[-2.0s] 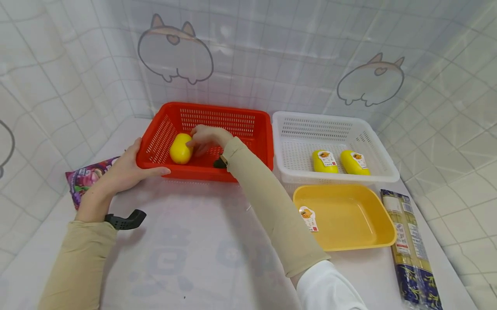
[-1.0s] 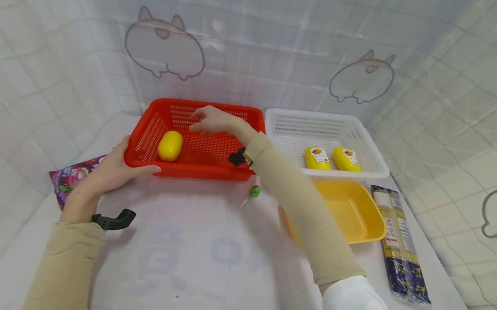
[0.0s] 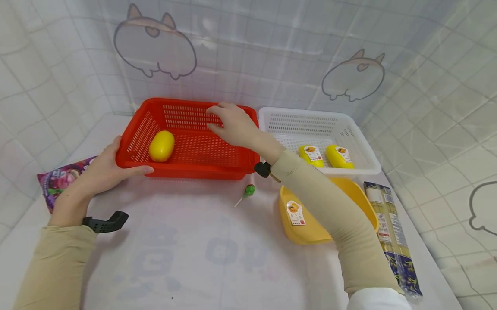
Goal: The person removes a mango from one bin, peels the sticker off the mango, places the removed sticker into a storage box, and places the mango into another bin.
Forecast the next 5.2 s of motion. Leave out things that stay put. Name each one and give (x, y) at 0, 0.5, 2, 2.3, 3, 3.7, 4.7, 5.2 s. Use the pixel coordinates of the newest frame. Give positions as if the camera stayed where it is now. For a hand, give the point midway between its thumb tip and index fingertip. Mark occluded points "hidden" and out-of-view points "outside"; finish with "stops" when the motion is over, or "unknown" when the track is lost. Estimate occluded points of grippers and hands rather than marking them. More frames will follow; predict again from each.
yellow mango: (311, 157) (311, 157) (311, 157) (311, 157) (309, 157) (309, 154) (309, 143) (309, 139)
white mango label sticker: (313, 153) (313, 153) (313, 153) (313, 153) (310, 153) (309, 151) (310, 137) (311, 133)
right hand: (199, 119) (239, 118) (296, 142) (298, 148) (298, 155) (298, 153) (298, 138) (299, 133)

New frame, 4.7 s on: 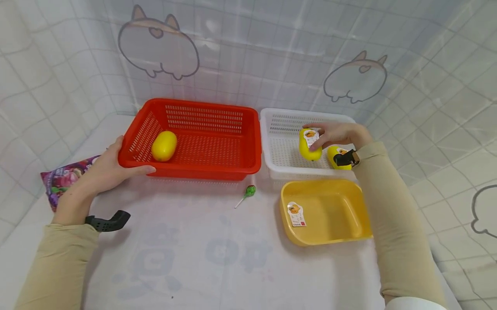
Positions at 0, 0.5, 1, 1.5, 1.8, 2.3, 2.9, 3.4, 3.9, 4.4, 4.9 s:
yellow mango: (311, 144) (311, 140) (312, 139) (313, 143) (311, 149) (299, 159) (279, 184) (260, 206) (251, 220) (249, 225) (247, 229)
white mango label sticker: (311, 138) (313, 134) (315, 133) (316, 138) (315, 143) (304, 154) (283, 180) (265, 202) (256, 218) (253, 221) (250, 226)
left hand: (133, 149) (133, 149) (133, 149) (133, 149) (134, 149) (134, 149) (133, 149) (134, 148) (132, 143) (210, 185) (237, 228)
right hand: (300, 139) (301, 134) (303, 132) (304, 137) (302, 142) (289, 153) (268, 178) (248, 199) (241, 214) (238, 218) (236, 222)

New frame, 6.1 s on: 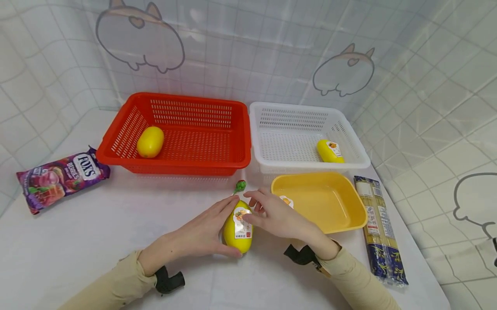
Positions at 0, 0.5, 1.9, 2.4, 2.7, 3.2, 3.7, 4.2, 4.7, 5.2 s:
white mango label sticker: (243, 223) (243, 223) (243, 224) (243, 225) (242, 222) (242, 226) (257, 215) (268, 207) (272, 203) (282, 199)
right hand: (236, 209) (239, 212) (239, 214) (238, 215) (238, 216) (241, 217) (254, 207) (265, 199) (270, 195) (277, 190)

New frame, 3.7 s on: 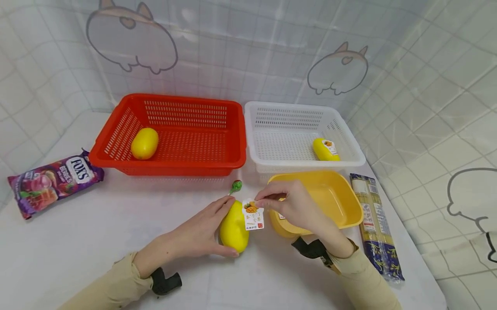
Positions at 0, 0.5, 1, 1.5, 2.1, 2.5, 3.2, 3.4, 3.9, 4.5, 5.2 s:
white mango label sticker: (253, 215) (263, 207) (268, 203) (277, 199) (290, 200) (295, 202) (302, 205) stops
right hand: (249, 206) (260, 199) (265, 195) (272, 190) (283, 191) (289, 194) (295, 197) stops

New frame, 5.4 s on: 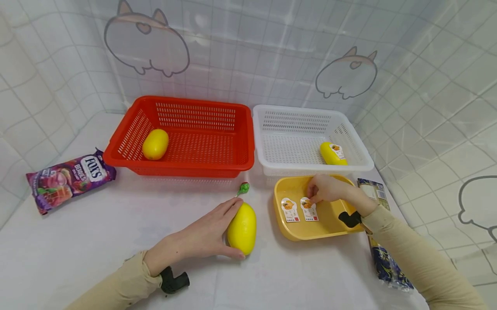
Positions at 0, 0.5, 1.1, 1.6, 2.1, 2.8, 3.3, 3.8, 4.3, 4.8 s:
right hand: (304, 202) (307, 203) (308, 201) (306, 198) (294, 199) (259, 212) (240, 218) (233, 218) stops

